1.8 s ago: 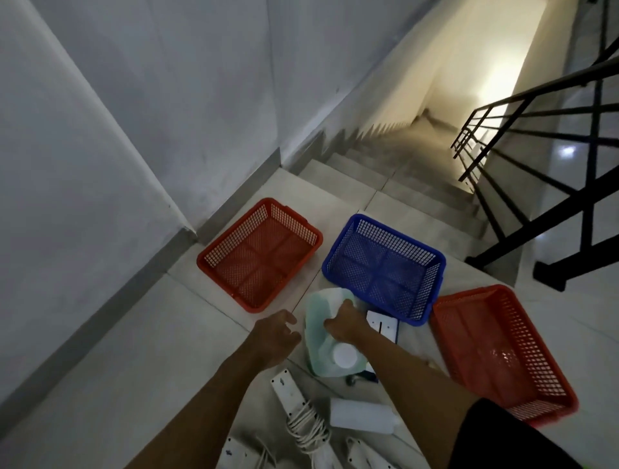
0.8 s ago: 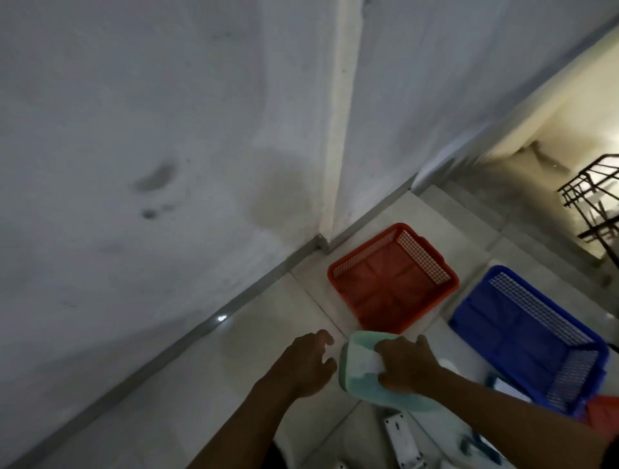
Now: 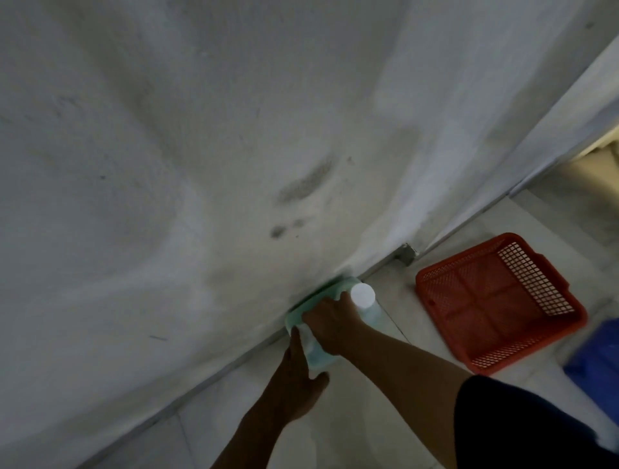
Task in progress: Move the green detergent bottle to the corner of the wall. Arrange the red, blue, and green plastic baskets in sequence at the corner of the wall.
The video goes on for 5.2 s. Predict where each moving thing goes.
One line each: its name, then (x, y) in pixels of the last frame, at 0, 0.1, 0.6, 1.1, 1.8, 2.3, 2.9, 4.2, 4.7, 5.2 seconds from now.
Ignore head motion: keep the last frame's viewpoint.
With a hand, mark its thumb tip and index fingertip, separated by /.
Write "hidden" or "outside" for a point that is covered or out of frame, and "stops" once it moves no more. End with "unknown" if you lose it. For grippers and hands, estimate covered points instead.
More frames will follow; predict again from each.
red plastic basket: (498, 302) (498, 302) (498, 302) (498, 302) (480, 401) outside outside hidden hidden outside
blue plastic basket: (596, 367) (596, 367) (596, 367) (596, 367) (596, 367) hidden hidden outside outside (508, 439)
left hand: (329, 365)/(294, 315) (327, 364)/(295, 315) (407, 403)/(369, 349) (461, 458)/(438, 417) outside/(420, 467) outside outside outside/(546, 444) (554, 462)/(544, 435) outside
right hand: (320, 323)/(318, 317) (323, 325)/(316, 316) (459, 379)/(440, 360) (508, 425)/(501, 384) (468, 466)/(456, 450) outside (304, 463)/(297, 449) outside outside outside/(549, 464)

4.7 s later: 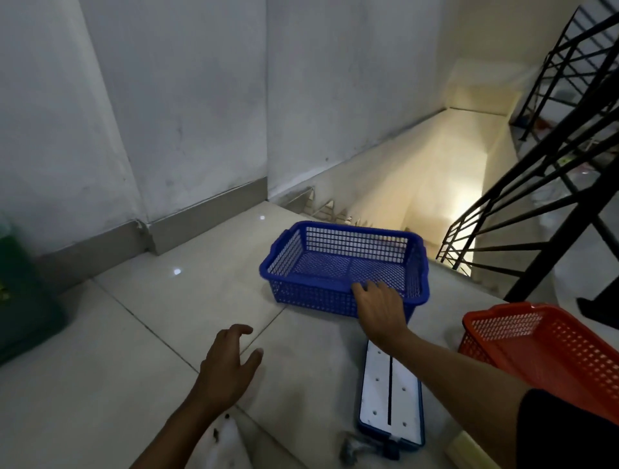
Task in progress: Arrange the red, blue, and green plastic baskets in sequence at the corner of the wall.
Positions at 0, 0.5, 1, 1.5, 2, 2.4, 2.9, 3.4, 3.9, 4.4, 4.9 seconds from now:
blue plastic basket: (345, 269) (31, 291) hidden hidden hidden hidden hidden hidden hidden hidden hidden
red plastic basket: (546, 353) (546, 353) (546, 353) (546, 353) (546, 353) (546, 353) (546, 353) (546, 353) (613, 396) (469, 299) outside
left hand: (260, 346)/(251, 325) (80, 385)/(86, 353) unknown
right hand: (365, 317)/(364, 304) (175, 295)/(178, 291) unknown

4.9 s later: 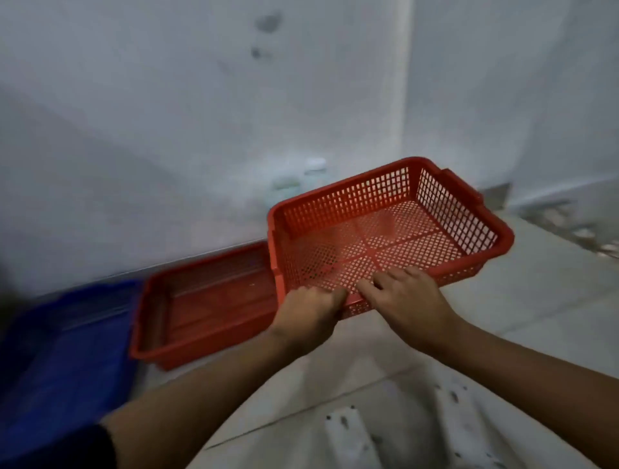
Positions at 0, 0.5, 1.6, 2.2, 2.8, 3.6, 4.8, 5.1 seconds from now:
red plastic basket: (382, 232) (180, 255) (210, 302) (213, 307) stops
green plastic basket: hidden hidden hidden hidden hidden hidden (185, 288) (77, 292)
left hand: (339, 308)/(342, 294) (171, 341)/(167, 331) (231, 346)/(222, 326) (412, 428)/(406, 381) unknown
right hand: (387, 301)/(375, 293) (232, 307)/(214, 286) (266, 334)/(264, 309) (426, 434)/(425, 376) unknown

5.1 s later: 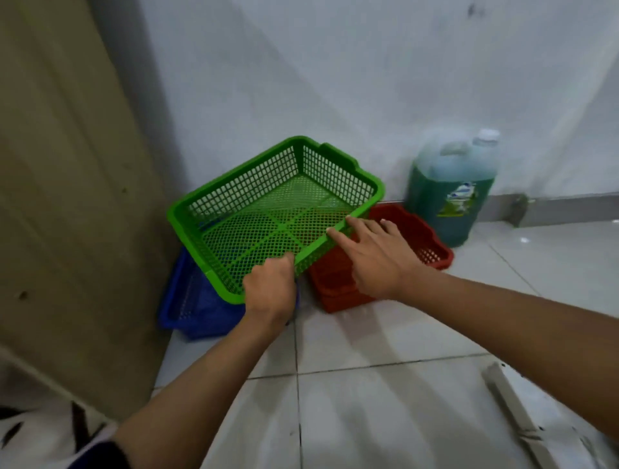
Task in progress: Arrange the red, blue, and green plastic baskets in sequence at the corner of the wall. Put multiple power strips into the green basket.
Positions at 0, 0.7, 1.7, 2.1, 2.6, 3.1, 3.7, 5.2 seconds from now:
green plastic basket: (276, 215) (246, 248) (237, 267) stops
white power strip: (537, 421) (537, 421) (537, 421) (537, 421) (569, 459) (521, 370) (315, 250) (235, 300)
left hand: (287, 262)/(287, 264) (298, 256)/(274, 280) (325, 292)/(318, 266) (492, 307)/(492, 284) (534, 373)/(493, 367) (493, 321)/(480, 340) (261, 252)/(272, 262) (243, 308)/(218, 286)
right hand: (353, 268)/(329, 221) (285, 269)/(285, 246) (333, 269)/(341, 257) (516, 298)/(518, 281) (528, 442)/(532, 383) (510, 389)/(497, 318) (364, 276)/(357, 231) (367, 318)/(348, 288)

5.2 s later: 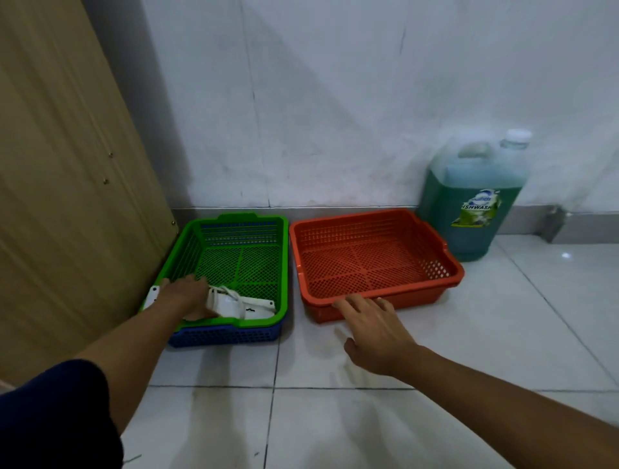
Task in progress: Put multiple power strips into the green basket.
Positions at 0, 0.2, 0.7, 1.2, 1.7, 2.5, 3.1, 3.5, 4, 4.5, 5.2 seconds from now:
white power strip: (215, 302) (209, 299) (187, 273) (201, 277) (196, 274) (190, 281) (197, 273) hidden hidden hidden (195, 285)
white power strip: outside outside outside outside outside outside outside outside outside outside (305, 274)
left hand: (222, 311)/(201, 285) (226, 305)/(193, 286) (175, 259)/(165, 263) (208, 298)/(201, 266) (191, 290)/(191, 259) (205, 322)/(174, 289) (213, 286)/(183, 266) (482, 301)/(477, 277) outside (618, 397)/(614, 450) (315, 255)/(318, 267)
right hand: (350, 336)/(333, 300) (339, 334)/(322, 304) (269, 326)/(254, 317) (271, 326)/(255, 316) (270, 324)/(254, 314) (269, 326)/(253, 312) (290, 338)/(265, 309) (477, 369)/(455, 318) outside (604, 400)/(610, 396) (361, 280)/(345, 285)

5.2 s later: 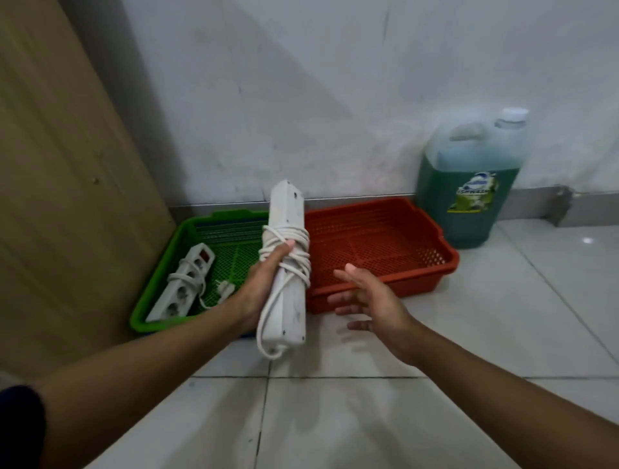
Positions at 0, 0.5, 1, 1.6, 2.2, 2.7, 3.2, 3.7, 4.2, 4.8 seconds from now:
white power strip: (285, 263) (235, 254) (260, 266) stops
white power strip: hidden hidden hidden hidden hidden hidden hidden outside (303, 333) (209, 266)
left hand: (299, 244)/(306, 257) (256, 251)/(246, 254) (263, 276)/(245, 256) (335, 246)/(324, 226) outside outside outside outside/(604, 401) (330, 331)/(324, 308) (233, 259)/(221, 266)
right hand: (345, 268)/(331, 274) (267, 334)/(266, 297) (273, 354)/(266, 305) (334, 350)/(326, 299) outside outside outside (587, 313)/(612, 298) (341, 260)/(330, 261) (262, 342)/(256, 308)

